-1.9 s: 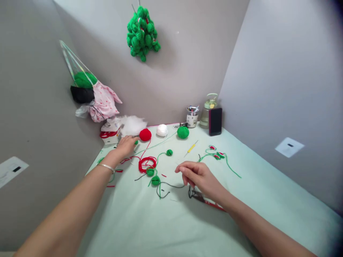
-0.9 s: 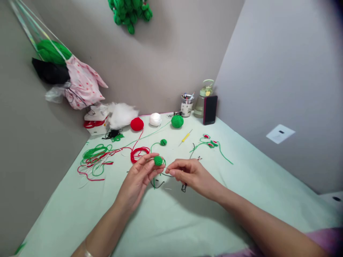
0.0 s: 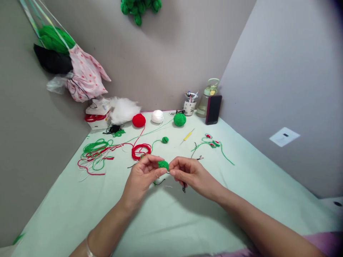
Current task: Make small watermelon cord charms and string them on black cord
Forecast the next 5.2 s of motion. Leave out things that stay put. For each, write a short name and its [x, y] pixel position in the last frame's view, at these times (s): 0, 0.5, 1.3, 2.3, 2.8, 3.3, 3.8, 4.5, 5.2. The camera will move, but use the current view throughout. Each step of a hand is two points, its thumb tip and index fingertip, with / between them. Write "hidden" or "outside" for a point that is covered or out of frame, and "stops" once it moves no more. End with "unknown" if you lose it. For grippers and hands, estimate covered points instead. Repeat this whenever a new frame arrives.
small green crocheted ball: [163, 166] [166, 170] [168, 172] [168, 175] [165, 178] [169, 177] [169, 171] [167, 171] [162, 164]
black yarn strand: [184, 188] [180, 186] [173, 188] [164, 207] [188, 151] [203, 145] [183, 186] [185, 191] [167, 179]
left hand: [167, 168]/[162, 162] [171, 174]/[157, 171] [173, 175]/[159, 178] [170, 176]/[159, 176] [169, 176]/[157, 177] [171, 176]/[174, 172] [170, 175]/[172, 166] [171, 173]/[168, 169] [166, 168]/[161, 159]
right hand: [170, 171]/[171, 175] [170, 172]/[174, 174] [172, 168]/[173, 171] [179, 162]/[170, 166] [212, 135]/[204, 139] [235, 122]/[229, 126] [182, 157]/[174, 164] [178, 166]/[178, 179] [173, 182]/[166, 188]

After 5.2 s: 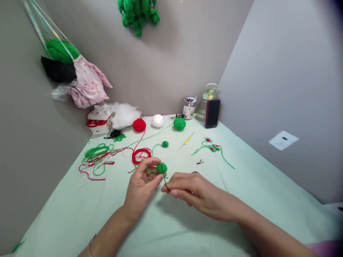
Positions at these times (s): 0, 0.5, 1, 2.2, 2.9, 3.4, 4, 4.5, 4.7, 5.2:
small green crocheted ball: [162, 168] [160, 164] [162, 167] [166, 172] [163, 169] [163, 170] [162, 169] [169, 175] [170, 179] [158, 172]
black yarn strand: [166, 184] [170, 191] [173, 194] [173, 194] [173, 195] [173, 195] [174, 195] [178, 192] [179, 194] [216, 151]
left hand: [166, 173]/[160, 164] [161, 169]/[158, 161] [164, 170]/[160, 164] [167, 174]/[164, 169] [165, 172]/[161, 166] [165, 172]/[161, 167] [167, 173]/[162, 167] [171, 178]/[170, 172] [172, 184]/[172, 177] [158, 178]/[163, 171]
right hand: [173, 187]/[166, 193] [176, 171]/[172, 176] [174, 174]/[173, 181] [172, 177]/[175, 184] [171, 177]/[170, 182] [167, 178]/[173, 182] [169, 176]/[170, 177] [175, 171]/[171, 173] [176, 170]/[176, 175] [266, 115]/[279, 121]

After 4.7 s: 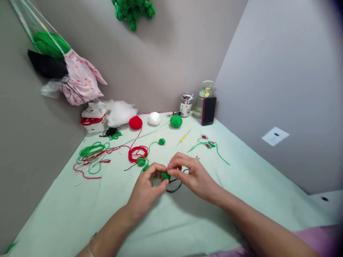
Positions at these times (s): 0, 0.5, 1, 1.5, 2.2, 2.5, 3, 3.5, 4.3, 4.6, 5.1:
small green crocheted ball: [166, 176] [154, 169] [156, 167] [162, 174] [157, 164] [157, 163] [156, 165] [156, 166] [159, 169] [159, 170] [162, 173]
black yarn strand: [174, 189] [211, 148] [162, 180] [189, 153] [164, 197] [162, 197] [163, 197] [162, 195] [162, 195] [164, 192] [167, 190]
metal sewing needle: hidden hidden hidden [211, 128] [172, 162] [170, 164] [165, 166] [164, 170] hidden hidden [179, 155]
left hand: [168, 180]/[168, 174] [155, 175]/[159, 167] [155, 174]/[158, 165] [162, 179]/[163, 172] [156, 164]/[159, 159] [157, 165]/[158, 159] [159, 166]/[158, 158] [160, 167]/[160, 160] [163, 171]/[162, 164] [164, 172]/[159, 166] [167, 176]/[165, 170]
right hand: [172, 167]/[172, 171] [259, 111]/[271, 118] [166, 174]/[165, 184] [220, 133]/[218, 143] [176, 168]/[176, 174] [173, 169]/[168, 174] [168, 170]/[169, 174] [164, 175]/[167, 178] [164, 175]/[167, 181] [163, 174]/[169, 174] [183, 147]/[184, 152]

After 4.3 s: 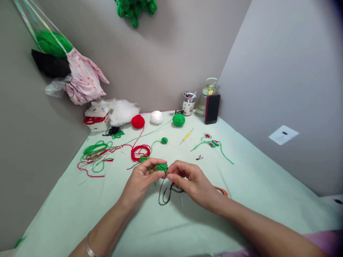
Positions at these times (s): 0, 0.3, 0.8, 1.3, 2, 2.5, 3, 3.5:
black yarn strand: [165, 194] [167, 192] [170, 189] [176, 176] [183, 160] [165, 175] [166, 174] [175, 174]
metal sewing needle: hidden hidden [183, 155] hidden hidden [169, 162] [168, 166] [169, 167]
left hand: [166, 170]/[165, 163] [167, 171]/[161, 166] [170, 175]/[168, 169] [166, 172]/[167, 167] [164, 171]/[163, 167] [160, 166]/[161, 160] [161, 166]/[162, 161] [163, 169]/[163, 164]
right hand: [167, 175]/[170, 180] [166, 174]/[172, 173] [186, 146]/[187, 151] unknown

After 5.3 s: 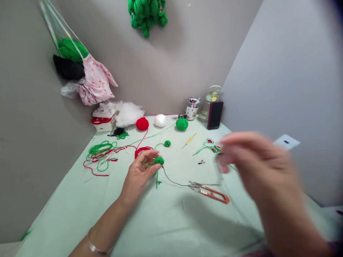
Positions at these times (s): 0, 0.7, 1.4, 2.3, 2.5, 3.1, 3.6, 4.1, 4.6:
small green crocheted ball: [159, 161] [168, 167] [165, 165] [166, 168] [167, 170] [168, 172] [168, 172] [167, 169] [168, 169]
black yarn strand: hidden [196, 203] [181, 195] [186, 199] [187, 201] [187, 200] [187, 200] [190, 198] [191, 198]
left hand: [160, 164]/[157, 153] [170, 171]/[168, 165] [167, 168]/[164, 158] [167, 172]/[163, 164] [168, 175]/[168, 166] [163, 161]/[165, 166] [164, 166]/[166, 166] [166, 168]/[169, 162] [166, 167]/[170, 162]

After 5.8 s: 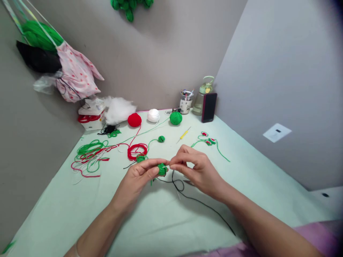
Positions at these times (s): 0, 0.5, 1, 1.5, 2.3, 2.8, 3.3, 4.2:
small green crocheted ball: [162, 170] [164, 168] [160, 166] [148, 158] [152, 158] [154, 160] [155, 162] [154, 159]
black yarn strand: [184, 196] [185, 196] [165, 182] [170, 187] [179, 197] [180, 197] [179, 196] [181, 198]
left hand: [160, 167]/[165, 162] [163, 169]/[167, 161] [163, 169]/[161, 163] [151, 159]/[145, 156] [152, 159]/[151, 152] [152, 159]/[154, 155] [157, 167]/[152, 159] [154, 161]/[152, 155]
right hand: [172, 164]/[169, 168] [170, 163]/[168, 165] [172, 171]/[162, 171] unknown

